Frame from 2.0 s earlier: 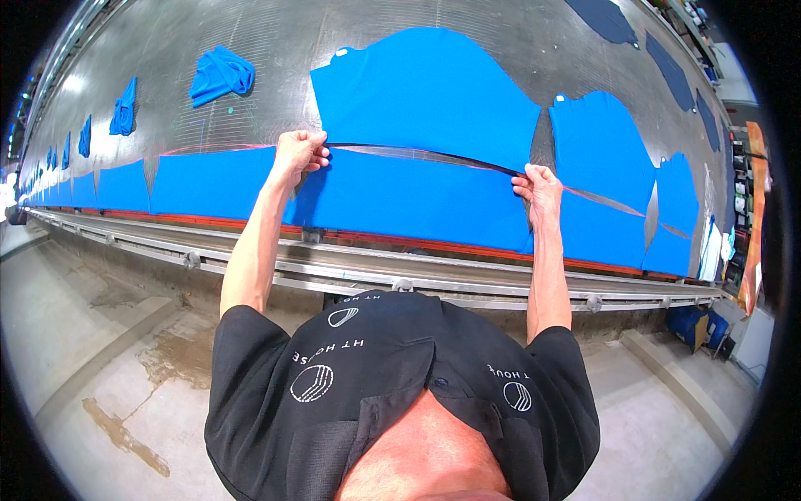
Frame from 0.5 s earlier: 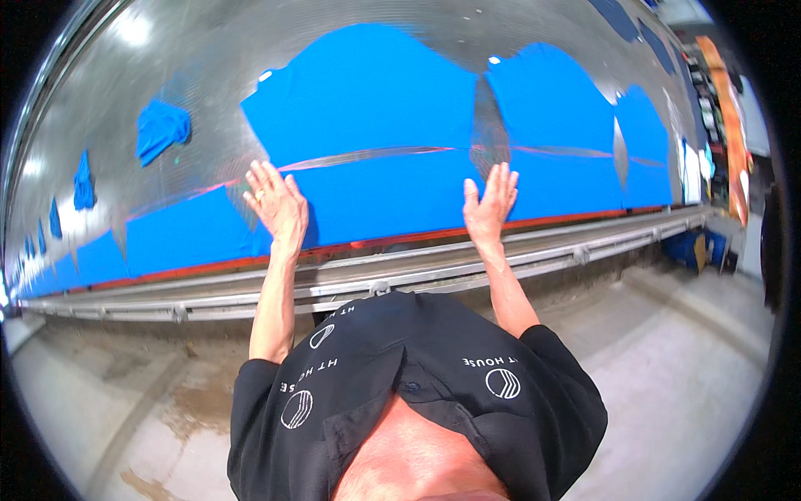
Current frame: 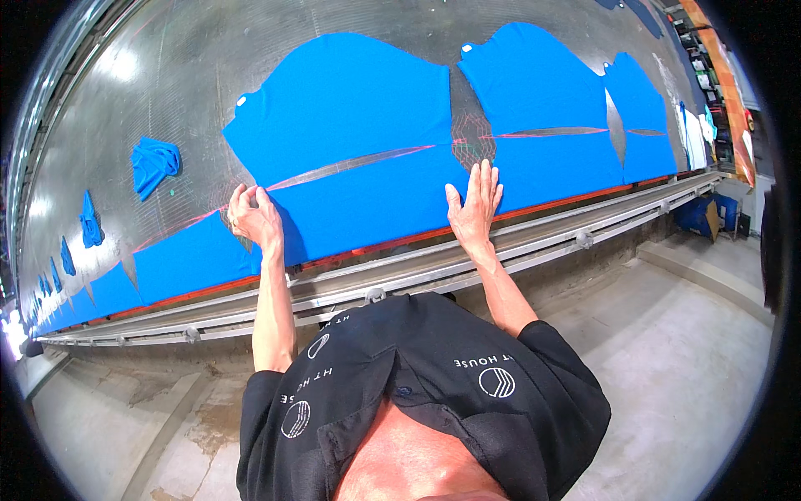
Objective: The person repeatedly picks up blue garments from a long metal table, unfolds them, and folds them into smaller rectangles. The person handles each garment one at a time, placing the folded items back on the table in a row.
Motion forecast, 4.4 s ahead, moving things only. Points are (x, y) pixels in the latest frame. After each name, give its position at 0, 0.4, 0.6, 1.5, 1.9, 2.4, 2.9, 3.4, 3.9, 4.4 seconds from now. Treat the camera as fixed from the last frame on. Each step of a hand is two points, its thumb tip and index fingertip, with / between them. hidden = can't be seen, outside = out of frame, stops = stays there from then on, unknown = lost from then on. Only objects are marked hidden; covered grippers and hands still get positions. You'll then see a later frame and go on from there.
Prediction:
left hand: (260, 190)/(256, 189) (252, 190)/(253, 192) (250, 192)/(250, 193) (248, 194)/(247, 195) (253, 194)/(251, 195) (248, 194)/(250, 197) (250, 194)/(251, 196) (232, 210)/(231, 206) (228, 263)/(223, 261) (224, 273)/(218, 267)

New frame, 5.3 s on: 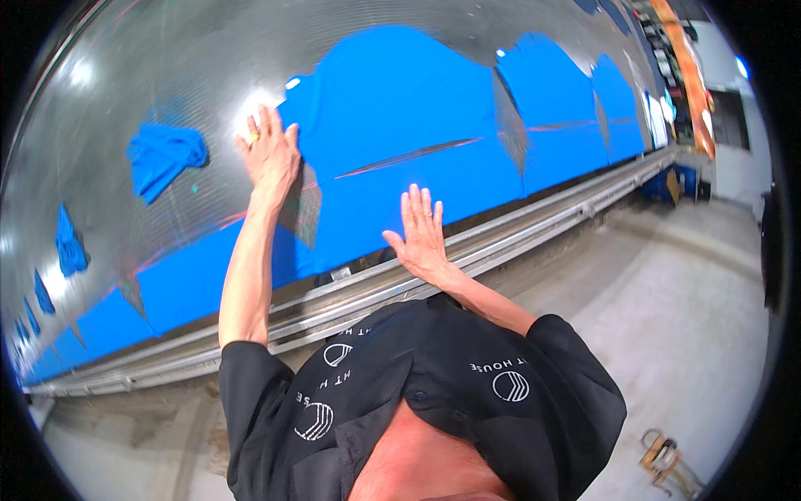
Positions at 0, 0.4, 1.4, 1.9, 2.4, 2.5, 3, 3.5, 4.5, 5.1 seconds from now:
blue fabric sleeve panel: (393, 96) (396, 97) (378, 104) (381, 103) (381, 103) (380, 102) (392, 93) (391, 98) (371, 95) (379, 99)
left hand: (292, 127)/(270, 107) (267, 123)/(264, 113) (264, 117)/(264, 115) (268, 116)/(266, 110) (267, 112)/(264, 109) (267, 112)/(264, 110) (259, 114)/(253, 118) (248, 121)/(244, 117) (293, 181)/(278, 164) (364, 43)/(361, 23)
right hand: (385, 234)/(407, 194) (384, 240)/(402, 197) (331, 206)/(338, 162) (321, 206)/(329, 153) (338, 193)/(345, 152) (334, 199)/(341, 157) (324, 211)/(327, 167) (488, 127)/(493, 117) (484, 71)/(488, 61) (379, 38)/(379, 16)

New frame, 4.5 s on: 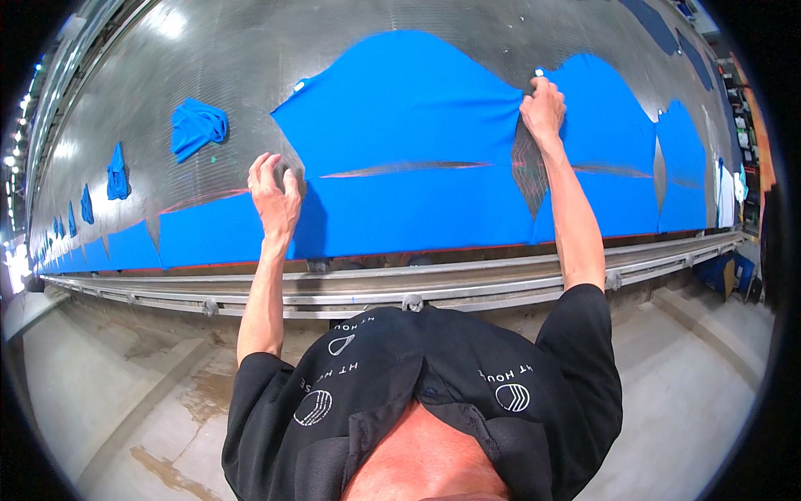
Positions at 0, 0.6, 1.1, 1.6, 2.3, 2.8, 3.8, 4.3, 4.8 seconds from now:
blue fabric sleeve panel: (403, 103) (403, 108) (408, 121) (401, 119) (399, 102) stops
left hand: (289, 172)/(278, 155) (393, 49)/(393, 28) (393, 38)/(393, 33) (391, 29)/(391, 27) (347, 167)/(334, 131) (309, 236)/(282, 214) (237, 320)/(212, 309) (204, 331)/(186, 323) (181, 290)/(165, 280)
right hand: (523, 93)/(529, 82) (408, 45)/(412, 23) (409, 44)/(408, 32) (412, 36)/(414, 31) (410, 123)/(412, 89) (557, 146)/(566, 136) (384, 176)/(417, 143) (327, 173)/(350, 139) (245, 139)/(253, 121)

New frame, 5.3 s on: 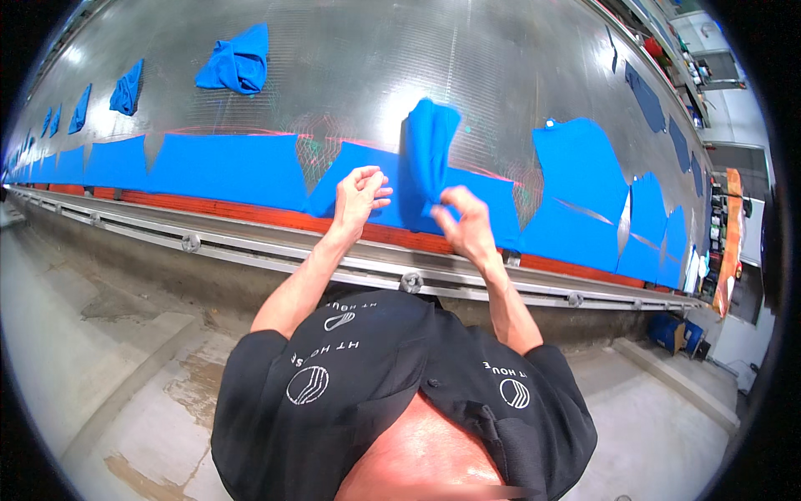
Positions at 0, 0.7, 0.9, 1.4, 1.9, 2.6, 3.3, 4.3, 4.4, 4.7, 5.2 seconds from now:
blue fabric sleeve panel: (428, 157) (415, 162) (413, 162) (423, 182) (416, 181) (421, 181) (437, 180) (455, 57) (451, 61) (440, 96) (436, 106)
left hand: (381, 177)/(378, 171) (402, 178)/(393, 172) (391, 171)/(384, 169) (338, 197)/(337, 192) (351, 198)/(351, 209) (343, 217)/(338, 216) (329, 206)/(330, 208) (348, 61)/(349, 65) (349, 69)/(349, 74) (345, 115)/(343, 120) (339, 132)/(339, 138)
right hand: (444, 203)/(447, 194) (421, 171)/(429, 164) (427, 167)/(432, 167) (513, 221)/(519, 212) (496, 225)/(500, 218) (494, 232)/(498, 227) (541, 223)/(537, 223) (550, 116)/(546, 117) (543, 122)/(539, 123) (519, 154)/(517, 158) (515, 173)/(513, 176)

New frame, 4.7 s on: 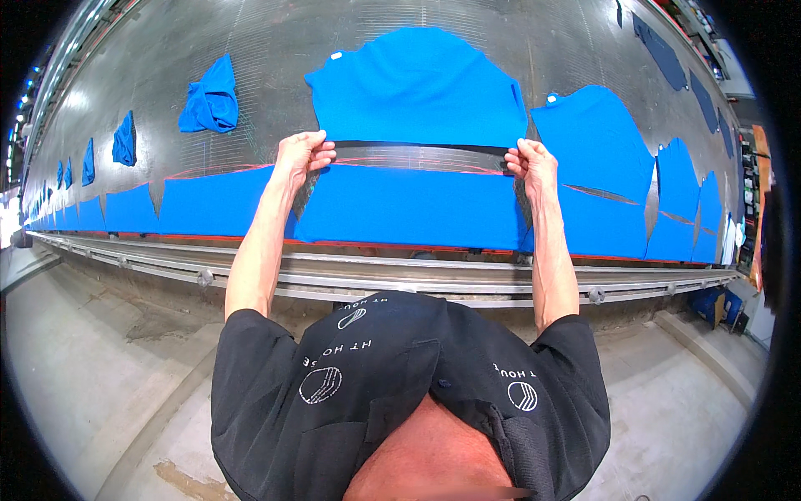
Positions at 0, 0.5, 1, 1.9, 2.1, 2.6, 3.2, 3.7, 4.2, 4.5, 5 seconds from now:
blue fabric sleeve panel: (419, 90) (417, 102) (418, 104) (414, 104) (414, 105) (417, 102) (420, 104) (421, 104) (417, 105) stops
left hand: (323, 131)/(325, 135) (321, 149)/(324, 154) (326, 152)/(323, 160) (328, 154)/(323, 162) (327, 154)/(323, 161) (315, 152)/(313, 159) (323, 158)/(318, 165) (311, 180)/(308, 180) stops
right hand: (520, 139)/(520, 143) (519, 161)/(518, 164) (515, 162)/(515, 165) (510, 166)/(513, 173) (511, 165)/(513, 171) (514, 164)/(514, 170) (525, 173)/(524, 178) (535, 121)/(540, 120) (515, 110)/(520, 109) (511, 109)/(514, 107) (521, 112)/(531, 114)

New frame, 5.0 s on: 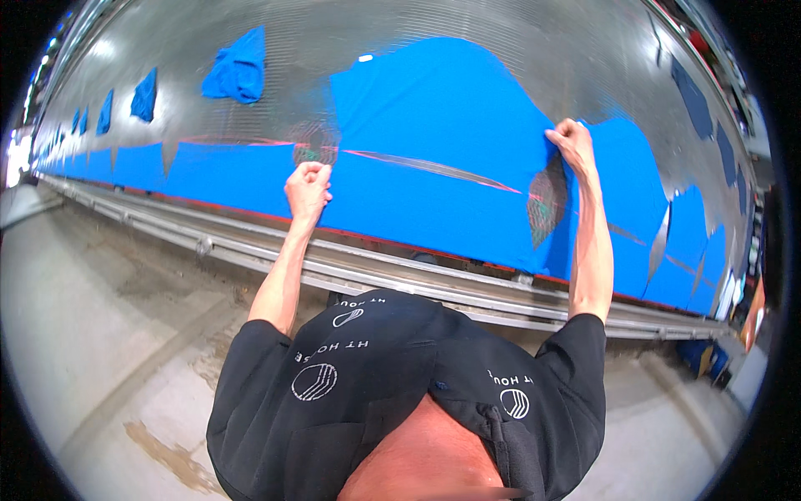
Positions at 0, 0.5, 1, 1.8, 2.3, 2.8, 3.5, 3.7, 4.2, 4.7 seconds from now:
left hand: (328, 167)/(325, 171) (331, 166)/(328, 169) (327, 166)/(325, 169) (318, 161)/(318, 162) (343, 87)/(330, 65) (334, 84)/(334, 80) (326, 82)/(324, 81) (324, 80)/(325, 77) (293, 211)/(284, 197) (317, 233)/(298, 218)
right hand: (547, 133)/(557, 137) (559, 138)/(563, 133) (565, 135)/(570, 134) (510, 189)/(529, 163) (503, 192)/(521, 168) (501, 192)/(520, 169) (501, 193)/(521, 169) (490, 174)/(512, 148) (342, 172)/(353, 125) (413, 171)/(441, 135)

